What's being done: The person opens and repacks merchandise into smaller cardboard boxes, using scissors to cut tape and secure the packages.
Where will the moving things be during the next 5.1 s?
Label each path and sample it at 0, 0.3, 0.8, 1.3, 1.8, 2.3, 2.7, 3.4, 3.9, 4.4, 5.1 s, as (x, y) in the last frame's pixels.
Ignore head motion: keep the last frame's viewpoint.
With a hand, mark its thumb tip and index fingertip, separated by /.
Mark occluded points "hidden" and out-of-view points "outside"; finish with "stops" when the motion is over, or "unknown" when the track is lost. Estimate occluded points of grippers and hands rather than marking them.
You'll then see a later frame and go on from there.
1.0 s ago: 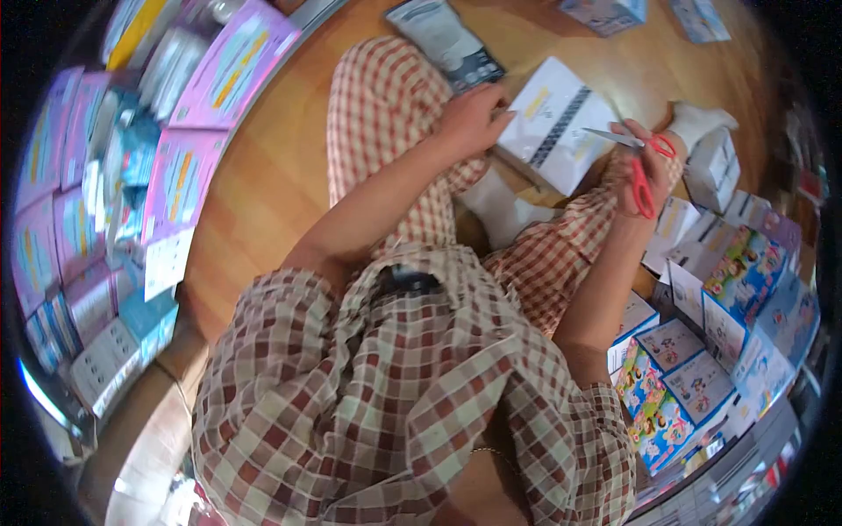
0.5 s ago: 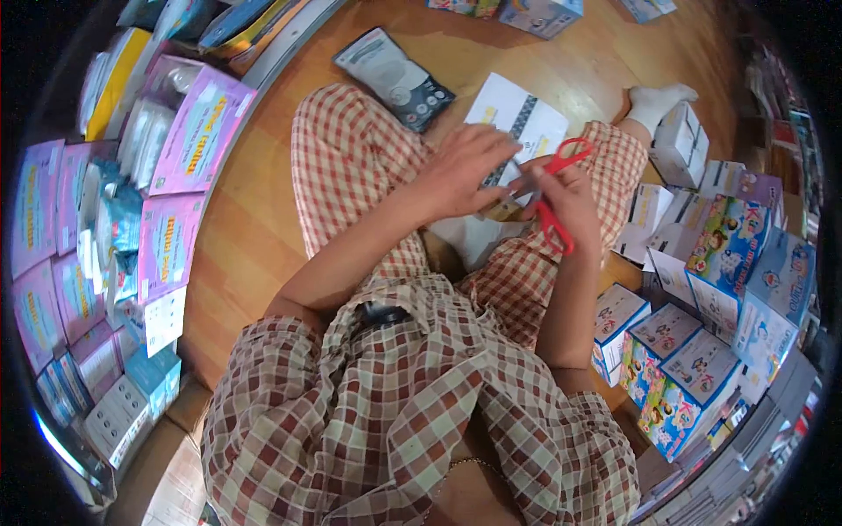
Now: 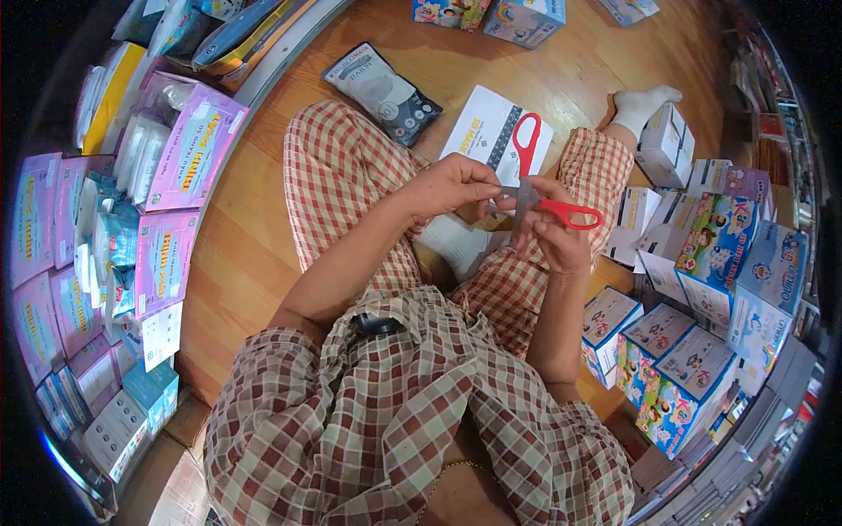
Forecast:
red-handled scissors: (529, 195) (530, 188) (549, 111) (542, 111) (518, 137) (506, 214) (506, 237) (594, 191) (585, 182) (578, 182) (575, 216)
white mask box with a black stripe: (495, 138) (495, 138) (489, 150) (490, 151) (493, 148) (503, 157) (503, 148) (508, 184) stops
left hand: (497, 192)/(499, 203) (497, 180)/(502, 181) (463, 137)/(443, 111) (466, 137)/(455, 115) (468, 137)/(453, 114) (477, 146)/(461, 121) (472, 129)/(466, 106) (487, 139)/(499, 130) (494, 135)/(500, 132) (494, 136)/(502, 132) (501, 142)/(509, 137)
right hand: (538, 221)/(524, 180) (523, 186)/(520, 180) (537, 107)/(533, 109) (528, 114)/(526, 116) (507, 142)/(512, 146) (496, 207)/(501, 206) (496, 237)/(501, 233) (594, 188)/(586, 179) (578, 179)/(571, 172) (570, 184)/(570, 175) (569, 221)/(574, 212)

